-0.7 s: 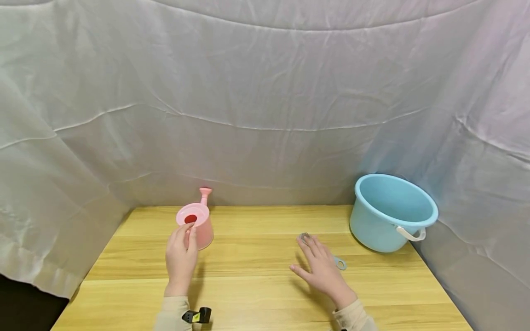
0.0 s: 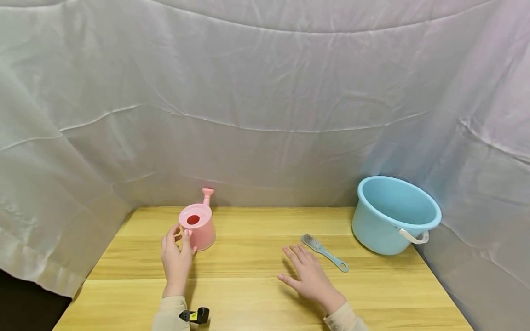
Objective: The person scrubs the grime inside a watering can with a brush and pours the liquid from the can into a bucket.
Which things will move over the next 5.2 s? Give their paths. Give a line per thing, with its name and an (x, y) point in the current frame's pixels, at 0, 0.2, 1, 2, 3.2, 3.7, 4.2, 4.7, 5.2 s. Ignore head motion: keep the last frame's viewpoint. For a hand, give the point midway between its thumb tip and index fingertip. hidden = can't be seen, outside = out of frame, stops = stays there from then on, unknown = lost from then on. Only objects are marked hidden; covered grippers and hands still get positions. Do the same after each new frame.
pink watering can: (198, 228) (198, 228) (198, 228) (198, 229) (222, 235) (233, 239) (244, 244) (255, 248) (260, 250)
left hand: (184, 228) (185, 230) (189, 232) (186, 230) (206, 231) (216, 232) (227, 234) (238, 237) (242, 238)
right hand: (283, 260) (277, 261) (258, 248) unknown

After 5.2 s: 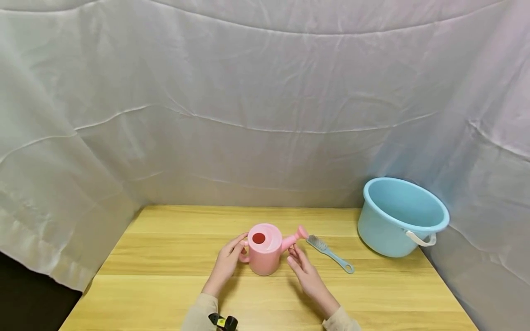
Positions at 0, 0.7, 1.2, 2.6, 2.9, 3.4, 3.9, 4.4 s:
right hand: (292, 251) (323, 244) (339, 247) (346, 263) (345, 262) (345, 262) (348, 259) (348, 252)

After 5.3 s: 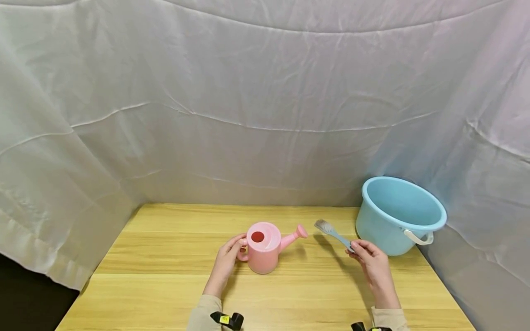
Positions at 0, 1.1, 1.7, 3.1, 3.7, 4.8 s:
light blue scrub brush: (336, 235) (334, 229) (312, 232) (269, 229) (263, 229) (259, 229)
right hand: (354, 244) (350, 238) (329, 240) (278, 226) (267, 220) (261, 216)

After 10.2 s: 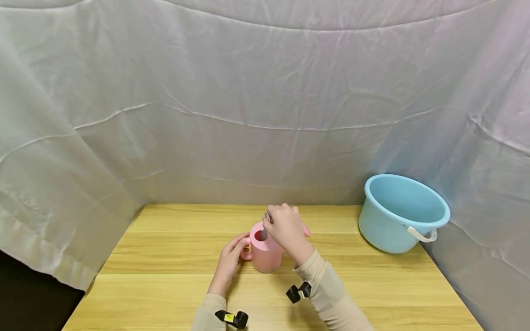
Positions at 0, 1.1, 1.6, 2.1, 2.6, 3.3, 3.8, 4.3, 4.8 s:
right hand: (269, 221) (265, 230) (262, 228) (261, 227) (260, 235) (258, 227) (259, 227) (257, 232) (257, 230)

